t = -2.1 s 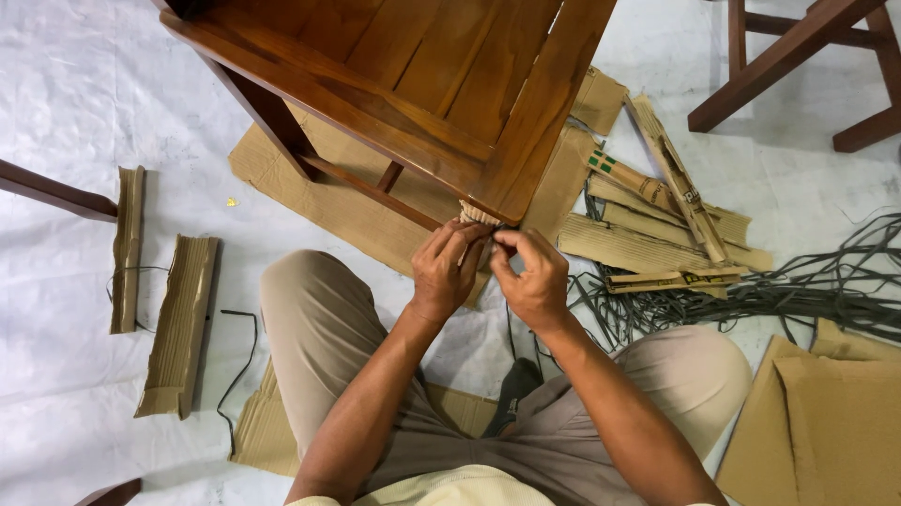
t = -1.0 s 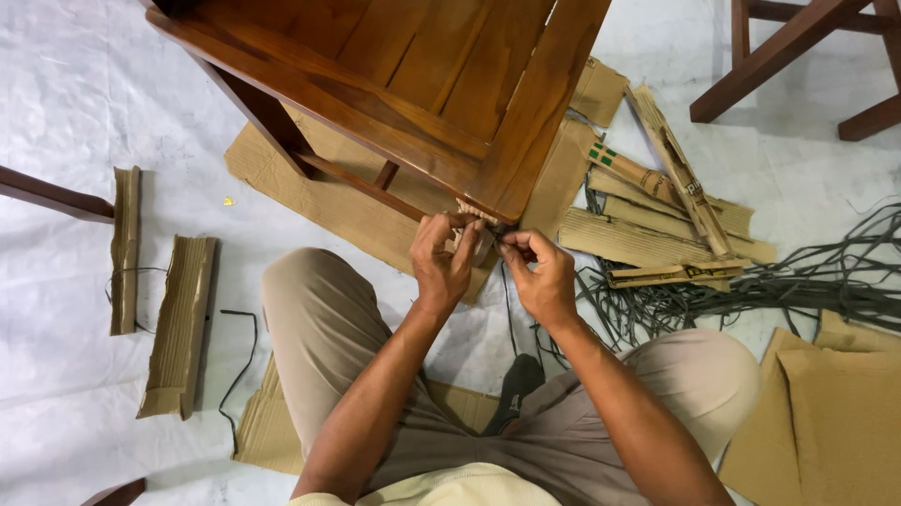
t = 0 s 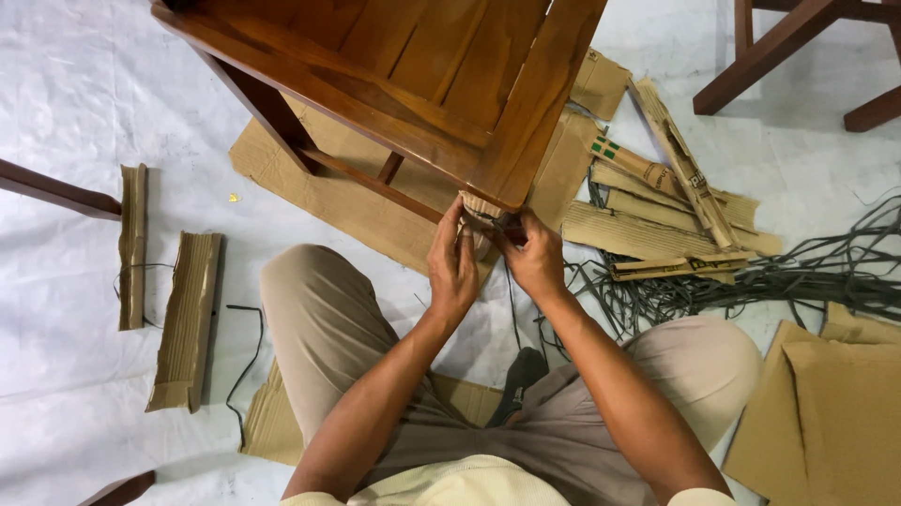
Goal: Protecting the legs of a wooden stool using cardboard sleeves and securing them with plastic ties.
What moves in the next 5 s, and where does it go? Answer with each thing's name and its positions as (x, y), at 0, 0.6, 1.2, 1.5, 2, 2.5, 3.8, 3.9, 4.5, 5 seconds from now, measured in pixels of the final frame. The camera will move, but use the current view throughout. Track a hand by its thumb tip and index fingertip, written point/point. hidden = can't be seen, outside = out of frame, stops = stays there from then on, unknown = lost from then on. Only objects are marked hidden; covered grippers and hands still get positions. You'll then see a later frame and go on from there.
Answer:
black plastic tie: hidden hidden hidden hidden (565, 317) (548, 284) (504, 216) (502, 214) (471, 200) (486, 232)
left hand: (464, 229)/(457, 197) (476, 247)/(476, 240) (523, 277)/(523, 271) (520, 268)/(521, 261) (526, 262)/(525, 253) (520, 264)/(518, 256) (462, 223)/(461, 220) (457, 201)/(454, 184) (453, 203)/(455, 199) (472, 238)/(469, 242)
right hand: (490, 229)/(505, 215) (551, 229)/(555, 214) (537, 286)/(538, 268) (557, 242)/(562, 241) (572, 321)/(582, 326) (547, 302)/(547, 304) (546, 198)/(541, 203) (537, 192)/(540, 189) (528, 212)/(519, 197) (518, 236)/(519, 237)

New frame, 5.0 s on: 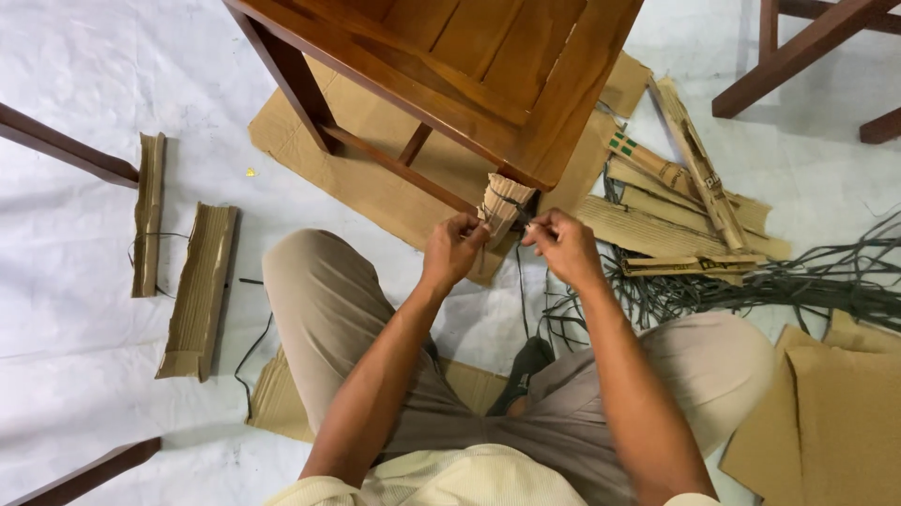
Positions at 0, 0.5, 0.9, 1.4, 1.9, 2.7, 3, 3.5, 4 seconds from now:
left hand: (486, 226)/(481, 230) (512, 233)/(511, 247) (506, 235)/(513, 238) (506, 253)/(506, 246) (494, 227)/(501, 237) (496, 243)/(498, 228) (496, 243)/(495, 236) (486, 235)/(483, 229) (479, 229)/(483, 221)
right hand: (531, 227)/(532, 228) (516, 255)/(516, 261) (516, 251)/(521, 239) (518, 245)/(517, 233) (517, 242)/(517, 234) (513, 241)/(511, 233) (514, 246)/(507, 232) (530, 225)/(534, 220) (530, 226)/(536, 223)

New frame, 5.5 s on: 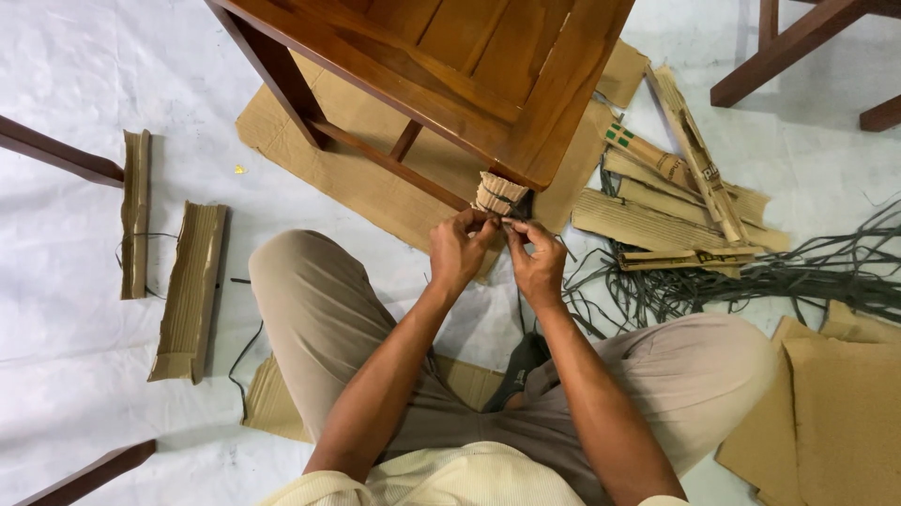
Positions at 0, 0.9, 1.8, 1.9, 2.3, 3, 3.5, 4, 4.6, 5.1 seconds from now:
black plastic tie: (518, 299) (518, 299) (518, 299) (518, 299) (518, 299) (518, 299) (518, 299) (518, 299) (535, 257) (568, 213)
left hand: (492, 219)/(489, 216) (488, 221)/(488, 216) (488, 222)/(488, 212) (487, 222)/(488, 210) (487, 223)/(488, 213) (485, 222)/(484, 214) (487, 222)/(484, 214) (507, 253)/(501, 240) (504, 273)/(502, 267) (491, 245)/(488, 240)
right hand: (509, 229)/(508, 222) (501, 230)/(502, 219) (503, 226)/(504, 220) (503, 228)/(502, 221) (503, 228)/(500, 223) (515, 227)/(518, 226) (517, 233)/(520, 232) (515, 263)/(515, 255) (517, 294)/(519, 275) (552, 231)/(553, 223)

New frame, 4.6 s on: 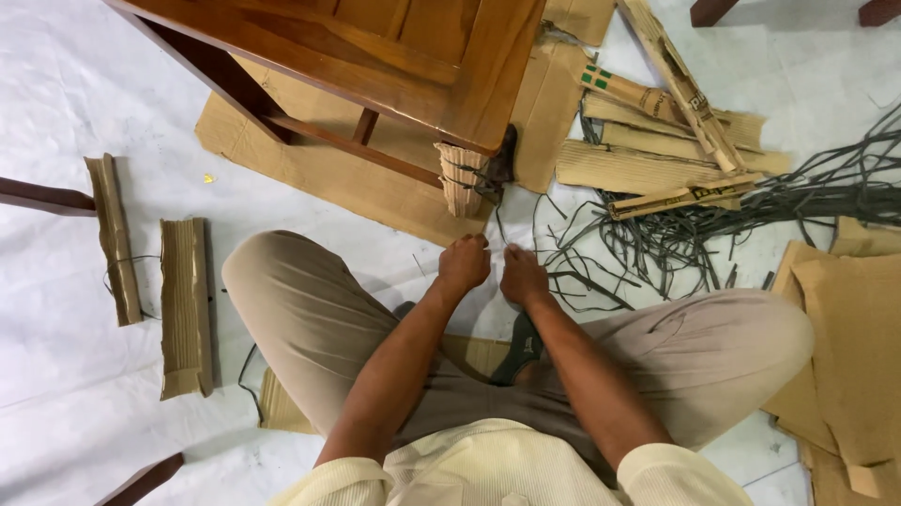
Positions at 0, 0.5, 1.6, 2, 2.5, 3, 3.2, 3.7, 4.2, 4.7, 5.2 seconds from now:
black plastic tie: (501, 235) (510, 186) (454, 205) (453, 218) (456, 236) (454, 239) (457, 238) (458, 228) (447, 228) (452, 219) (450, 221)
left hand: (486, 252)/(485, 247) (467, 226)/(464, 222) (441, 202)/(439, 206) (460, 209)/(458, 209) (468, 212)/(469, 219) (473, 216)/(470, 223) (475, 216)/(472, 223) (469, 218)/(473, 221) (468, 224)/(467, 230) (463, 212)/(470, 214) (469, 221)/(469, 215)
right hand: (507, 271)/(506, 251) (526, 202)/(527, 194) (498, 183)/(494, 184) (481, 214)/(484, 214) (479, 229)/(481, 226) (474, 233)/(470, 241) (470, 242)/(476, 237) (479, 227)/(481, 223) (480, 229)/(469, 216) (477, 219)/(480, 217) (478, 219)/(477, 214)

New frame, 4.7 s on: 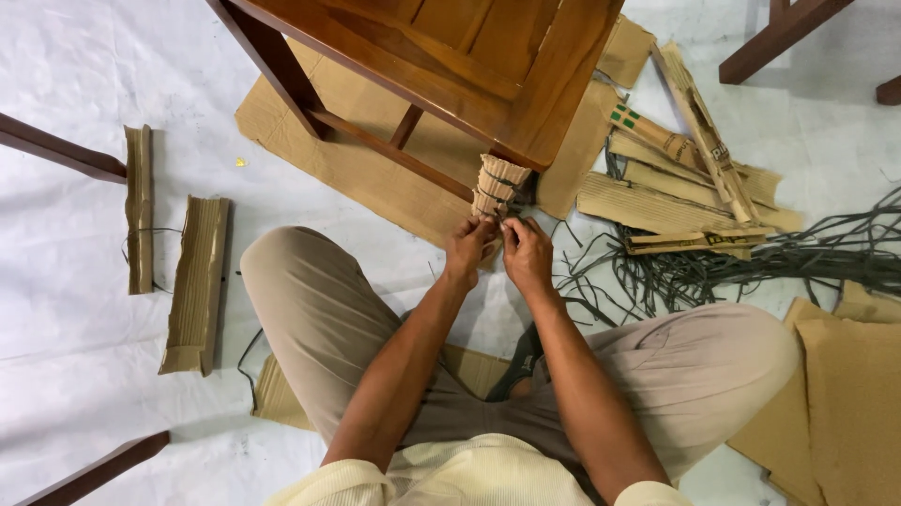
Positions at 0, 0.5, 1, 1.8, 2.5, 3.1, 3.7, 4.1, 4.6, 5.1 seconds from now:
right hand: (503, 225)/(506, 223) (504, 225)/(503, 220) (506, 226)/(509, 220) (518, 210)/(525, 210) (500, 219)/(496, 211) stops

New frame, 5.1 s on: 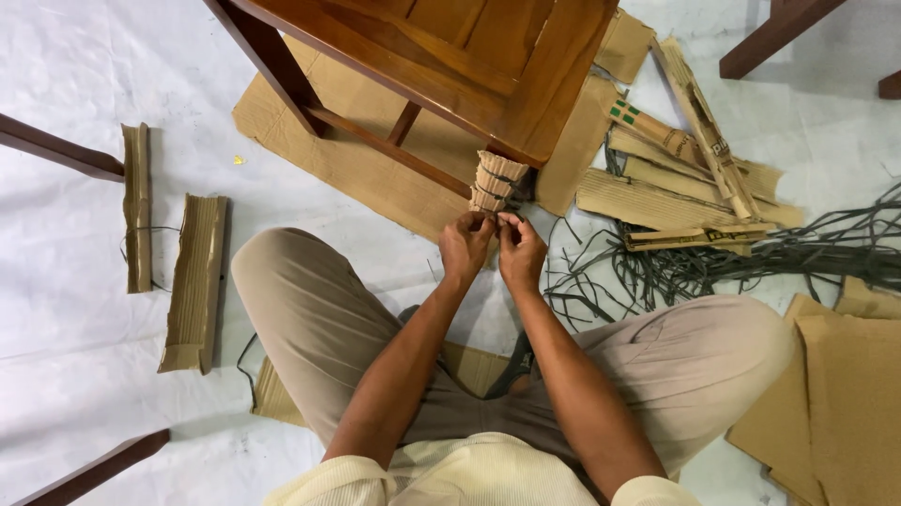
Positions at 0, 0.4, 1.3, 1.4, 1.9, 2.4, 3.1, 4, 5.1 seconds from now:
black plastic tie: hidden hidden hidden hidden hidden hidden (578, 257) (600, 209) (465, 193)
left hand: (489, 216)/(487, 215) (487, 221)/(486, 219) (489, 224)/(490, 214) (487, 223)/(490, 215) (489, 220)/(487, 213) (491, 224)/(488, 221) (535, 263)/(529, 258) (529, 252)/(526, 246) (464, 213)/(447, 192)
right hand: (502, 220)/(502, 215) (500, 222)/(499, 213) (501, 222)/(493, 219) (502, 225)/(495, 220) (512, 226)/(519, 223) (507, 239)/(509, 233) (577, 262)/(582, 256) (608, 222)/(604, 215) (511, 171)/(495, 175)

